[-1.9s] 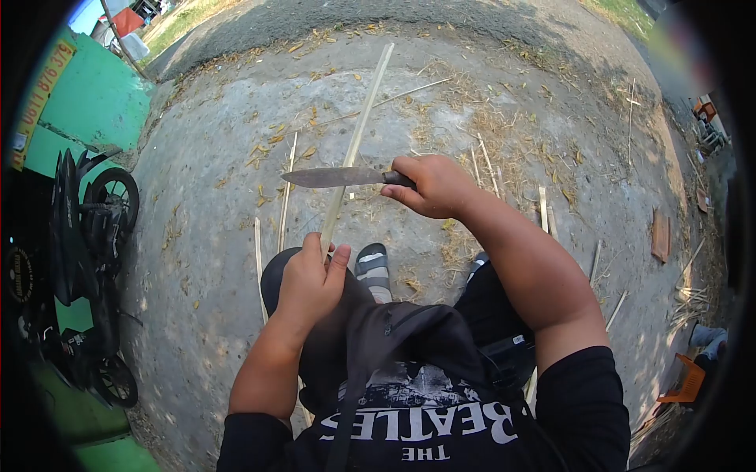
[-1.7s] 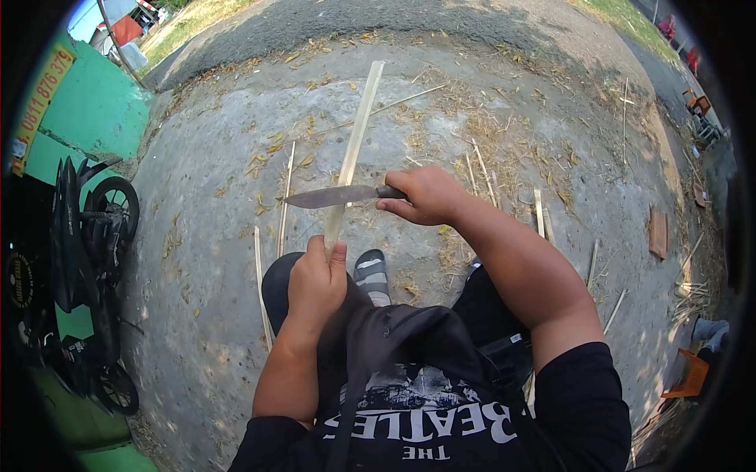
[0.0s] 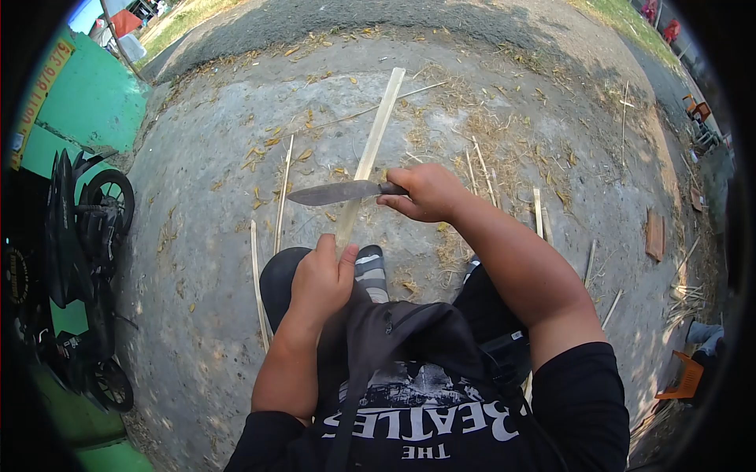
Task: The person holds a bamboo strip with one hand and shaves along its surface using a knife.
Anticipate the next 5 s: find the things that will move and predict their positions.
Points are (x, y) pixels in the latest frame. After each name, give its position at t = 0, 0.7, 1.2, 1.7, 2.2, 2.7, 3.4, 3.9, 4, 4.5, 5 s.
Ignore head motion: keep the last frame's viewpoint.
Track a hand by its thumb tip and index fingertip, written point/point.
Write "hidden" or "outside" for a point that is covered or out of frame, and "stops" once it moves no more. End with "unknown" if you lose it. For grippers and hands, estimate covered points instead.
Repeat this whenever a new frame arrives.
knife with a dark handle: (351, 191) (361, 167) (356, 166) (344, 193) (357, 163) (354, 173) (362, 164) (353, 168) (346, 184) (363, 164) (365, 153)
right hand: (381, 203)/(398, 191) (388, 185)/(407, 178) (383, 191)/(403, 182) (378, 207)/(397, 191) (383, 184)/(403, 175) (382, 191)/(405, 184) (389, 184)/(411, 179) (380, 188)/(403, 181) (376, 201)/(398, 189) (387, 184)/(409, 176) (389, 179)/(409, 177)

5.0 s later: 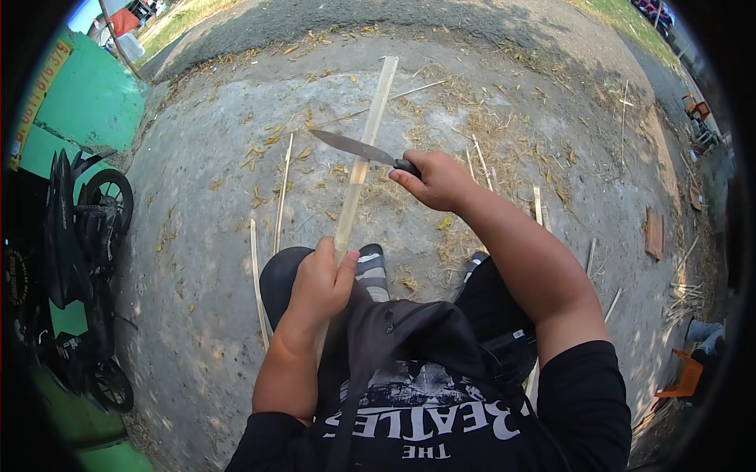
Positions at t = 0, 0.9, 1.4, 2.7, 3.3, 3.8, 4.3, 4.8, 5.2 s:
knife with a dark handle: (366, 151) (357, 183) (361, 163) (371, 143) (365, 150) (376, 145) (361, 164) (385, 126) (384, 131)
right hand: (391, 177)/(411, 176) (390, 191)/(409, 179) (387, 183)/(409, 177) (396, 174)/(418, 168) (392, 173)/(414, 167) (401, 169)/(422, 166) (390, 184)/(410, 178) (403, 154)/(423, 160) (407, 156)/(428, 162)

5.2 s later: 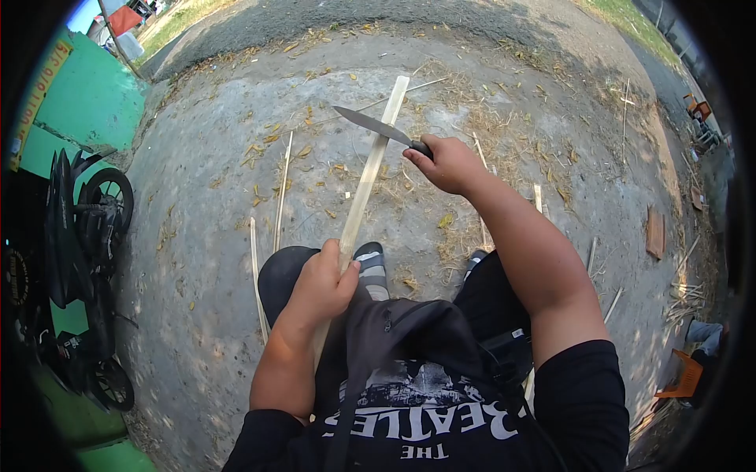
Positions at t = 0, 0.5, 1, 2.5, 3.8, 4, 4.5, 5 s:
bamboo strip: (358, 209) (346, 204) (337, 208) (348, 213) (363, 220) stops
knife with a dark handle: (383, 129) (386, 123) (353, 173) (349, 189) (365, 179) (361, 175) (358, 180) (371, 163)
left hand: (354, 262)/(341, 259) (351, 263)/(341, 264) (343, 279)/(344, 267) (344, 230)/(358, 239) (362, 246)/(368, 256) (362, 246)/(367, 255) (356, 242)/(363, 251) (360, 247)/(366, 256)
right hand: (406, 154)/(427, 160) (410, 158)/(426, 149) (393, 188)/(404, 171) (384, 205)/(402, 188) (402, 176)/(411, 173) (400, 177)/(408, 174) (404, 182)/(409, 178) (411, 172)/(417, 169)

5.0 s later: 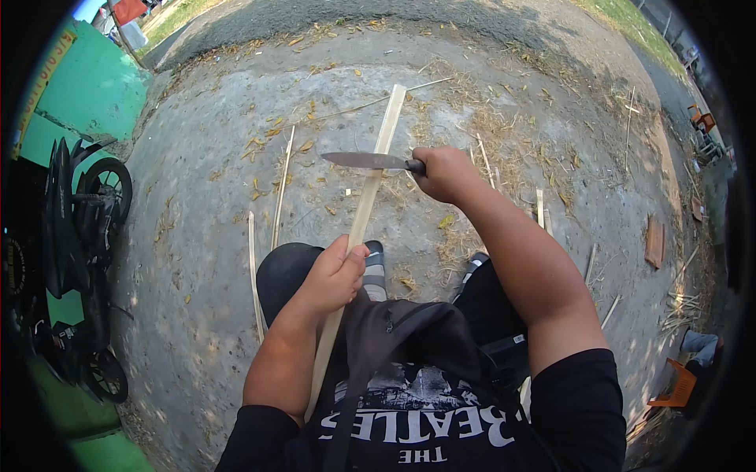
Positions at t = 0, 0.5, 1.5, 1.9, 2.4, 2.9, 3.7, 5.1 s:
knife with a dark handle: (374, 162) (373, 170) (365, 176) (379, 168) (411, 118) (410, 112) (390, 132) (353, 192)
left hand: (361, 248)/(367, 257) (363, 248)/(368, 258) (359, 246)/(364, 254) (364, 252)/(368, 260) (368, 260)/(374, 268) (368, 257)/(372, 267) (362, 243)/(367, 252) (384, 222)/(364, 219)
right hand: (415, 172)/(422, 169) (412, 174)/(418, 172) (408, 179)/(413, 175) (413, 169)/(418, 166) (431, 149)/(437, 151) (426, 151)/(434, 153) (424, 159)/(431, 160) (391, 202)/(403, 196)

